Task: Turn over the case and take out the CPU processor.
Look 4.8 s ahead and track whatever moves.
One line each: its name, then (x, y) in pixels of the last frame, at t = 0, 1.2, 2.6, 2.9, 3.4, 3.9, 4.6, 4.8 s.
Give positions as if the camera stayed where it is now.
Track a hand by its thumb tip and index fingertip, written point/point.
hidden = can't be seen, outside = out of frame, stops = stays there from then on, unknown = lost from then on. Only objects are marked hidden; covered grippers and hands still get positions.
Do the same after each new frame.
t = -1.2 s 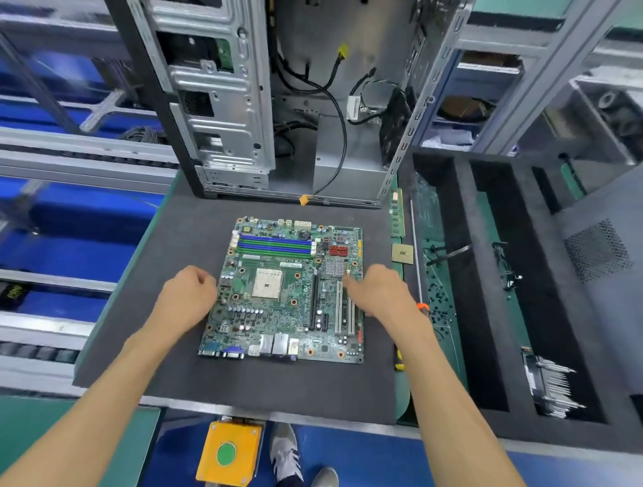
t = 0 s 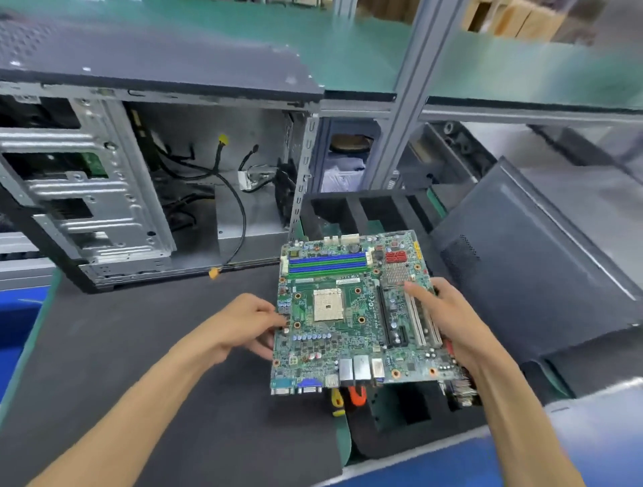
green motherboard: (357, 309) (385, 211) (388, 213) (383, 211) (373, 221) (367, 230) stops
short black cable: (359, 289) (359, 289) (359, 289) (359, 289) (359, 289) (359, 289) (367, 286) (367, 306)
left hand: (285, 319)/(281, 333) (325, 249)/(327, 246) (349, 229)/(344, 226) (353, 226)/(352, 222) (337, 236)/(336, 231) (333, 242)/(338, 236) (373, 290)/(365, 290) (374, 302)/(372, 303)
right hand: (402, 275)/(412, 278) (399, 176)/(406, 174) (395, 181)/(400, 178) (393, 178)/(400, 174) (390, 188)/(398, 182) (377, 201)/(379, 200) (387, 200)/(391, 201) (390, 214)/(391, 210)

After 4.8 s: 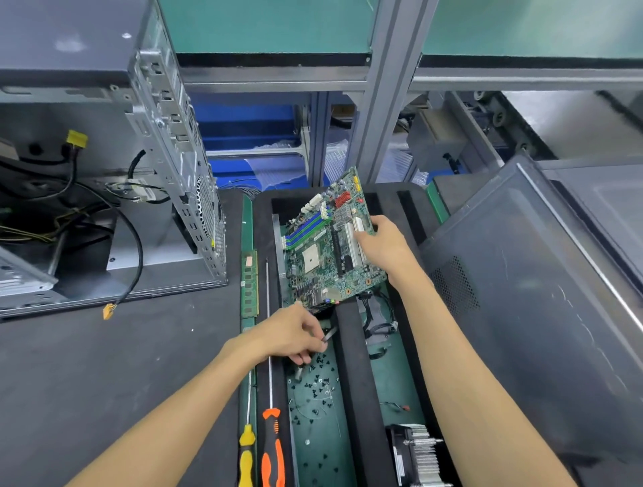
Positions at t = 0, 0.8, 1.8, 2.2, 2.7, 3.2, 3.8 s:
small yellow screwdriver: (247, 432) (247, 432) (247, 432) (251, 433) (236, 436) outside outside
long orange screwdriver: (270, 387) (270, 387) (258, 410) (282, 427) (259, 439) outside outside
left hand: (323, 346)/(322, 346) (200, 317)/(217, 315) (213, 478)/(213, 473) (262, 457)/(234, 454) (243, 471)/(224, 474) outside outside
right hand: (357, 227)/(364, 218) (310, 204)/(315, 184) (250, 472)/outside (282, 477)/(283, 474) outside/(251, 475) outside outside

